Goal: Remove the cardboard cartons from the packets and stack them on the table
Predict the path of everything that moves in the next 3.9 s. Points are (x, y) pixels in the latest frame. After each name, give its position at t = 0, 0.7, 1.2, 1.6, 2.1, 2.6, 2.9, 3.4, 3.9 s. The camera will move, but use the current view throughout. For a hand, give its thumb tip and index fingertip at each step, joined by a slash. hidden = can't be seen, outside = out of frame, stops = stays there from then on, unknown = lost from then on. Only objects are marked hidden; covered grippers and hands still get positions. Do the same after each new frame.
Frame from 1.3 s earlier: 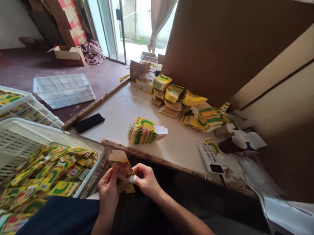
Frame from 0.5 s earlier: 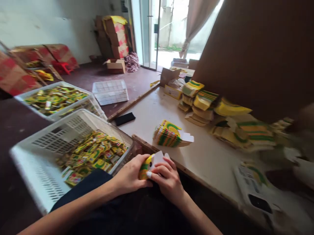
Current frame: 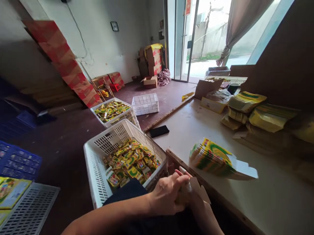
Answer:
yellow-green cardboard carton: (185, 192) (178, 189) (178, 194) (178, 191) (175, 185) hidden hidden hidden hidden
yellow-green cardboard carton: (218, 152) (218, 152) (218, 152) (218, 152) (218, 152) (218, 153) (213, 148) (163, 177) (162, 176)
left hand: (184, 206)/(188, 179) (180, 202)/(178, 174) (180, 207)/(183, 184) (173, 196)/(178, 176) (174, 192)/(178, 168) (160, 175)/(161, 156) (167, 193)/(171, 177) (159, 166)/(169, 165) (166, 175)/(168, 170)

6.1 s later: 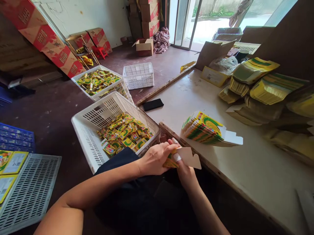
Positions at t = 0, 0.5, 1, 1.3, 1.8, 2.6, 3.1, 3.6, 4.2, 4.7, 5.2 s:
yellow-green cardboard carton: (174, 159) (169, 159) (169, 155) (166, 148) hidden hidden hidden hidden hidden hidden hidden
yellow-green cardboard carton: (210, 123) (210, 123) (210, 123) (210, 123) (210, 122) (150, 144) (169, 149) (167, 151) (174, 162) (167, 154) (155, 138)
left hand: (173, 167)/(178, 147) (169, 166)/(174, 148) (165, 159)/(169, 147) (162, 151)/(164, 141) (161, 155)/(161, 147) (152, 135)/(157, 140) (168, 143)/(166, 146) (167, 166)/(169, 146) (168, 168)/(175, 154) (164, 160)/(169, 143) (151, 144)/(157, 128)
right hand: (178, 153)/(176, 139) (172, 164)/(168, 151) (172, 164)/(167, 158) (172, 158)/(179, 140) (213, 134)/(217, 127) (147, 165)/(155, 151) (173, 156)/(175, 159) (171, 156)/(172, 148) (175, 159)/(171, 142) (174, 162)/(163, 156) (183, 150)/(190, 134)

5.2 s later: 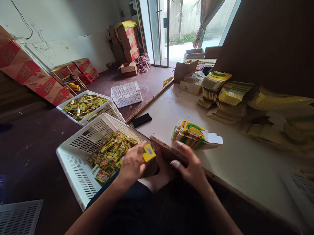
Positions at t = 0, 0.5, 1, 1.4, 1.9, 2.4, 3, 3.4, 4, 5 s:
yellow-green cardboard carton: (194, 129) (191, 131) (192, 130) (192, 130) (148, 159) (146, 155) (157, 162) (164, 167) (158, 165) (154, 165)
left hand: (143, 161)/(146, 143) (153, 175)/(155, 156) (153, 178)/(158, 163) (154, 180)/(159, 165) (142, 157)/(159, 148) (136, 156)/(153, 148) (160, 175)/(157, 148) (162, 176)/(166, 156) (155, 173)/(156, 153) (156, 174)/(155, 150)
right hand: (174, 160)/(177, 143) (199, 139)/(196, 133) (198, 138)/(197, 133) (198, 140)/(196, 134) (154, 172)/(158, 156) (147, 170)/(149, 159) (162, 167)/(157, 162) (163, 160)/(156, 149) (165, 168)/(154, 164) (163, 170)/(152, 165)

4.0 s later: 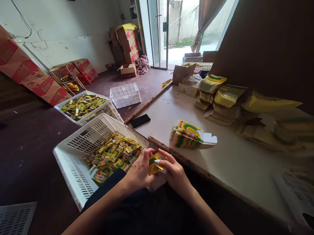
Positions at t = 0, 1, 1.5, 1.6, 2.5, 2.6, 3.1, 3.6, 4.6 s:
yellow-green cardboard carton: (156, 163) (152, 163) (151, 157) (136, 148) hidden hidden hidden hidden hidden
yellow-green cardboard carton: (190, 129) (190, 129) (190, 129) (190, 129) (143, 159) (135, 158) (150, 154) (156, 156) (163, 169)
left hand: (153, 172)/(154, 153) (154, 172)/(153, 149) (147, 165)/(149, 149) (136, 157)/(137, 141) (144, 155)/(157, 151) (136, 151)/(147, 150) (154, 156)/(150, 154) (145, 152)/(155, 151) (164, 176)/(166, 163)
right hand: (162, 166)/(152, 163) (160, 169)/(150, 164) (166, 162)/(170, 142) (183, 142)/(186, 132) (146, 177)/(151, 157) (136, 186)/(143, 161) (150, 169)/(156, 163) (164, 163)/(165, 164) (164, 164)/(155, 150)

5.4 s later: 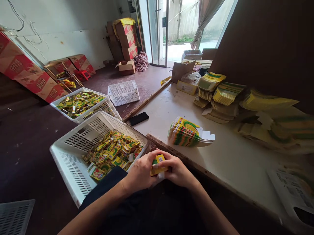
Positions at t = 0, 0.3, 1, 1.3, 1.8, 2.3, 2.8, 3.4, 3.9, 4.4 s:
yellow-green cardboard carton: (189, 126) (189, 126) (188, 128) (188, 126) (141, 156) (152, 153) (154, 159) (162, 167) (158, 165) (155, 158)
left hand: (157, 174)/(161, 153) (156, 169)/(158, 148) (147, 165)/(149, 150) (149, 168)/(151, 154) (134, 151)/(153, 147) (150, 156)/(152, 149) (140, 157)/(146, 137) (159, 176)/(160, 157) (157, 173)/(158, 158) (154, 167)/(153, 152)
right hand: (159, 173)/(153, 171) (154, 168)/(153, 150) (192, 134)/(192, 129) (193, 132)/(195, 128) (143, 176)/(149, 156) (156, 163)/(158, 157) (167, 159)/(164, 164) (160, 162)/(155, 148) (154, 170)/(155, 149) (162, 164)/(152, 155)

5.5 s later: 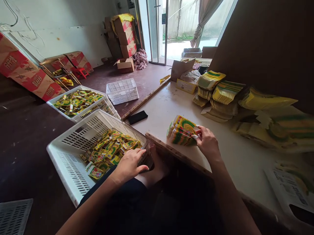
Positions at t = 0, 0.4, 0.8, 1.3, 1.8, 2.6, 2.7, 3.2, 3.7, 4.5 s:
yellow-green cardboard carton: (187, 125) (154, 147) (137, 153) (140, 157) (143, 155) (153, 159) (153, 156) (163, 168) (155, 160) (129, 144)
left hand: (146, 167)/(148, 152) (153, 158)/(157, 146) (128, 144)/(142, 141) (131, 151)/(146, 144) (133, 154)/(143, 148) (155, 172)/(155, 150) (156, 168)/(154, 150) (159, 176)/(164, 161) (152, 168)/(153, 152) (135, 148)/(127, 130)
right hand: (194, 134)/(194, 128) (167, 156)/(167, 152) (150, 170)/(151, 156) (147, 174)/(147, 149) (145, 168)/(150, 156) (157, 165)/(153, 159) (161, 161)/(167, 144) (165, 162)/(157, 147) (158, 167)/(149, 160) (191, 132)/(192, 126)

